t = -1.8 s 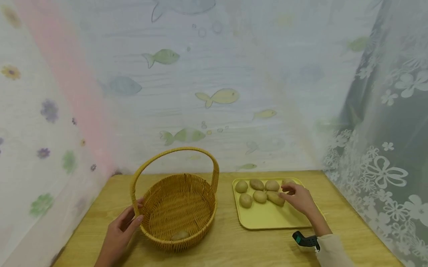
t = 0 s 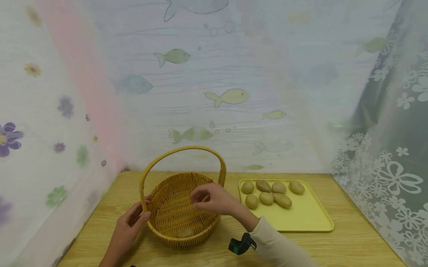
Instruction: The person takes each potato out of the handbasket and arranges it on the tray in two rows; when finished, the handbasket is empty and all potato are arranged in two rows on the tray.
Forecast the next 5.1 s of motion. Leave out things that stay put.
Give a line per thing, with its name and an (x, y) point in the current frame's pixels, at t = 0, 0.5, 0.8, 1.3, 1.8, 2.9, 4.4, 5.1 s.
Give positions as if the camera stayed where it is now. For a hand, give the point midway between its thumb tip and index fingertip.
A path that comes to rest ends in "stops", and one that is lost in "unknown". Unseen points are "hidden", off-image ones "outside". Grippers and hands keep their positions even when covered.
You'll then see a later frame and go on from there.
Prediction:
oval potato: (186, 233) (186, 233) (186, 233) (183, 231) (182, 227) (188, 205) (212, 196) (227, 195)
right hand: (189, 203) (178, 218) (180, 229) (180, 226) (178, 227) (185, 205) (209, 197) (225, 194)

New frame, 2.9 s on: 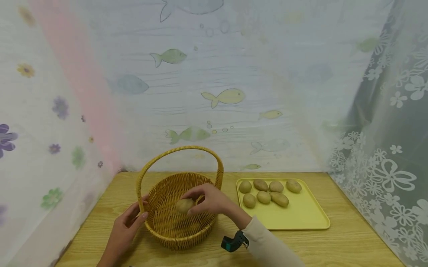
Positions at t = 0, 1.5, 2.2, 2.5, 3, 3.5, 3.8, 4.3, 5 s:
oval potato: (185, 205) (209, 196) (224, 194) (233, 193) (242, 189) (252, 189) (259, 189) (271, 187) (285, 187)
right hand: (182, 205) (206, 196) (222, 194) (230, 192) (239, 189) (249, 189) (256, 188) (267, 186) (283, 186)

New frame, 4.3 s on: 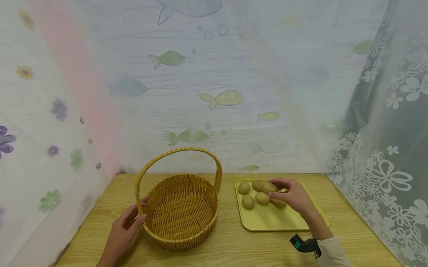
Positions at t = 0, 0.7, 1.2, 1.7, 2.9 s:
oval potato: (270, 188) (284, 188) (290, 190) (294, 195) (295, 200)
right hand: (266, 187) (281, 186) (287, 189) (291, 195) (293, 195)

